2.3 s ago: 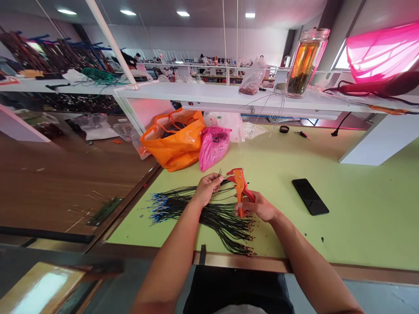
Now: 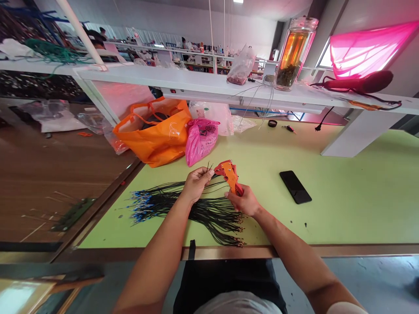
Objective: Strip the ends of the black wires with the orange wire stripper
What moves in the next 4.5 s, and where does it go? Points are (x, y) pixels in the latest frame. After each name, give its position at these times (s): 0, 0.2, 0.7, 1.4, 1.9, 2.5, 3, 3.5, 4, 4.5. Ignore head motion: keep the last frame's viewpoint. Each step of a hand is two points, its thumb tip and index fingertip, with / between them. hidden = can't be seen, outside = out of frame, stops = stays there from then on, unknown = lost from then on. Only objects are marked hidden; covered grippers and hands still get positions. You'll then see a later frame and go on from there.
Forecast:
orange wire stripper: (231, 178) (233, 176) (258, 163) hidden hidden (214, 213) (240, 174) (234, 181) stops
single black wire: (208, 169) (207, 167) (218, 185) hidden hidden hidden hidden hidden hidden hidden
left hand: (215, 171)/(212, 176) (213, 169)/(213, 172) (227, 188)/(224, 188) (226, 188)/(220, 191) unknown
right hand: (221, 197)/(232, 197) (228, 194)/(228, 190) (246, 174)/(247, 172) unknown

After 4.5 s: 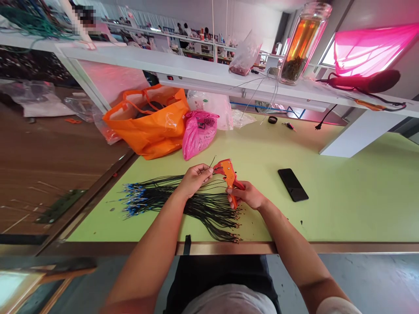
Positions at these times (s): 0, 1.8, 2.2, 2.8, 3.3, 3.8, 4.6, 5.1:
orange wire stripper: (230, 177) (239, 171) (236, 173) (232, 178) (232, 178) (231, 177) (239, 166) (250, 161)
left hand: (215, 169)/(211, 175) (217, 170)/(213, 171) (219, 171)/(215, 171) (218, 170)/(215, 172) (218, 172)/(214, 174) (215, 171)/(211, 174) (212, 163)/(212, 167) (219, 174)/(221, 172)
right hand: (226, 190)/(231, 195) (236, 188)/(232, 186) (235, 189)/(232, 187) (234, 196)/(228, 193) (233, 196)/(228, 194) (228, 192)/(231, 197) (238, 180)/(233, 178) (246, 172)/(240, 170)

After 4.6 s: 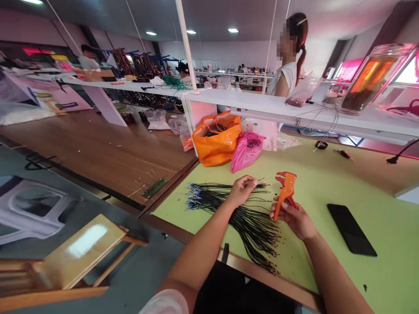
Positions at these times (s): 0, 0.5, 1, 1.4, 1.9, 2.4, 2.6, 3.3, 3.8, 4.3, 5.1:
orange wire stripper: (286, 190) (298, 187) (300, 188) (315, 188) (309, 189) (299, 187) (298, 188) (296, 188) (274, 185) (336, 133) (301, 188)
left hand: (260, 181)/(258, 185) (264, 193)/(265, 191) (262, 214)/(264, 216) (268, 207)/(266, 209) (261, 195)/(261, 196) (263, 196)/(261, 196) (265, 204)/(261, 196) (259, 198)/(262, 195) unknown
right hand: (284, 204)/(277, 201) (293, 198)/(286, 194) (294, 198)/(288, 194) (305, 194)/(300, 191) (295, 197)/(294, 193) (288, 201)/(290, 199) (287, 200)/(289, 200) (287, 200)/(288, 200) (278, 216)/(262, 211) (316, 184)/(296, 166) (292, 198)/(290, 192)

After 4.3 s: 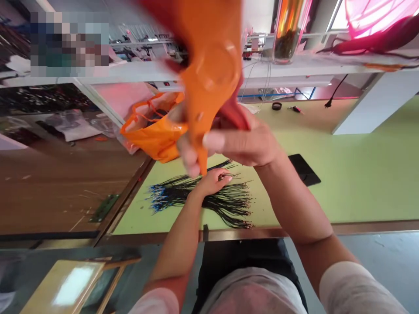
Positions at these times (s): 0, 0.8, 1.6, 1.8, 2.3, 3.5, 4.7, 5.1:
orange wire stripper: (208, 74) (259, 151) (253, 156) (249, 161) (252, 158) (242, 169) (243, 167) (255, 156)
left hand: (231, 179)/(232, 177) (232, 179)/(233, 177) (228, 172)/(230, 172) (230, 169)/(230, 168) (231, 164)/(233, 164) (228, 164)/(227, 166) stops
right hand: (211, 143)/(192, 130) (252, 163)/(251, 158) (250, 170)/(248, 166) (249, 174)/(247, 170) (253, 168)/(250, 167) (245, 183)/(240, 180) (237, 179)/(248, 183) (254, 167)/(250, 168)

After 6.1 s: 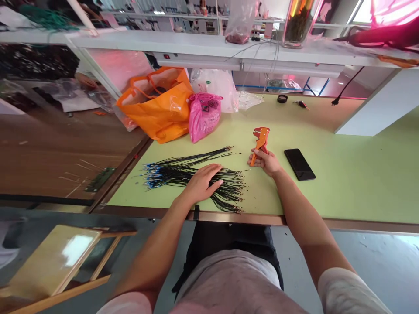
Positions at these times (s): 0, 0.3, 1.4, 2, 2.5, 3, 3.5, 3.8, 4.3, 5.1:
orange wire stripper: (261, 143) (261, 143) (261, 144) (261, 143) (261, 143) (260, 143) (259, 143) (260, 143) (258, 141) (246, 134)
left hand: (222, 181)/(224, 168) (215, 190)/(215, 164) (211, 179)/(214, 166) (212, 158)/(214, 154) (210, 158)/(212, 155) (213, 161)/(212, 155) (214, 163)/(215, 162) (213, 163)/(215, 161) (217, 156)/(214, 160) (218, 157)/(215, 162)
right hand: (254, 151)/(253, 152) (254, 150)/(253, 151) (254, 151)/(253, 152) (254, 152)/(253, 152) (253, 153)/(253, 152) (253, 154)/(253, 152) (253, 154)/(252, 152) (253, 154)/(253, 152) (249, 154)/(249, 152) (229, 147)/(235, 143)

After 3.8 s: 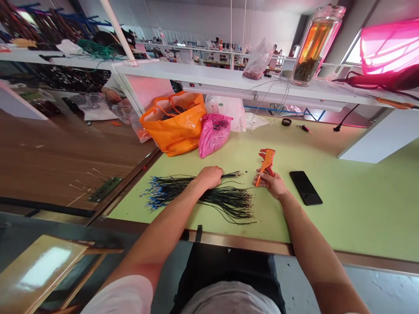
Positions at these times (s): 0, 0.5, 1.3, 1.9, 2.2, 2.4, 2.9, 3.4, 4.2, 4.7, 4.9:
orange wire stripper: (266, 163) (266, 161) (254, 154) (277, 156) (278, 159) (264, 160) (263, 174) (260, 184) (263, 177) (263, 168) (265, 170)
small bunch of black wires: (208, 178) (211, 175) (210, 175) (203, 162) (211, 166) (210, 165) (210, 166) (209, 167) (214, 166) (219, 169) (224, 171)
left hand: (219, 180)/(220, 178) (224, 173)/(220, 177) (226, 175)/(222, 179) (213, 161)/(211, 163) (218, 167)/(216, 167) (216, 166)/(214, 166) (216, 166)/(215, 166) (216, 167)/(215, 165) (223, 167)/(221, 168) (226, 173)/(228, 173) (230, 170)/(228, 173)
right hand: (260, 174)/(259, 172) (257, 174)/(256, 171) (237, 166)/(243, 162) (265, 162)/(267, 161) (269, 163)/(269, 163) (258, 167)/(256, 168) (264, 185)/(259, 185) (264, 194)/(258, 197) (266, 188)/(262, 190) (262, 181)/(258, 180) (259, 181)/(256, 179)

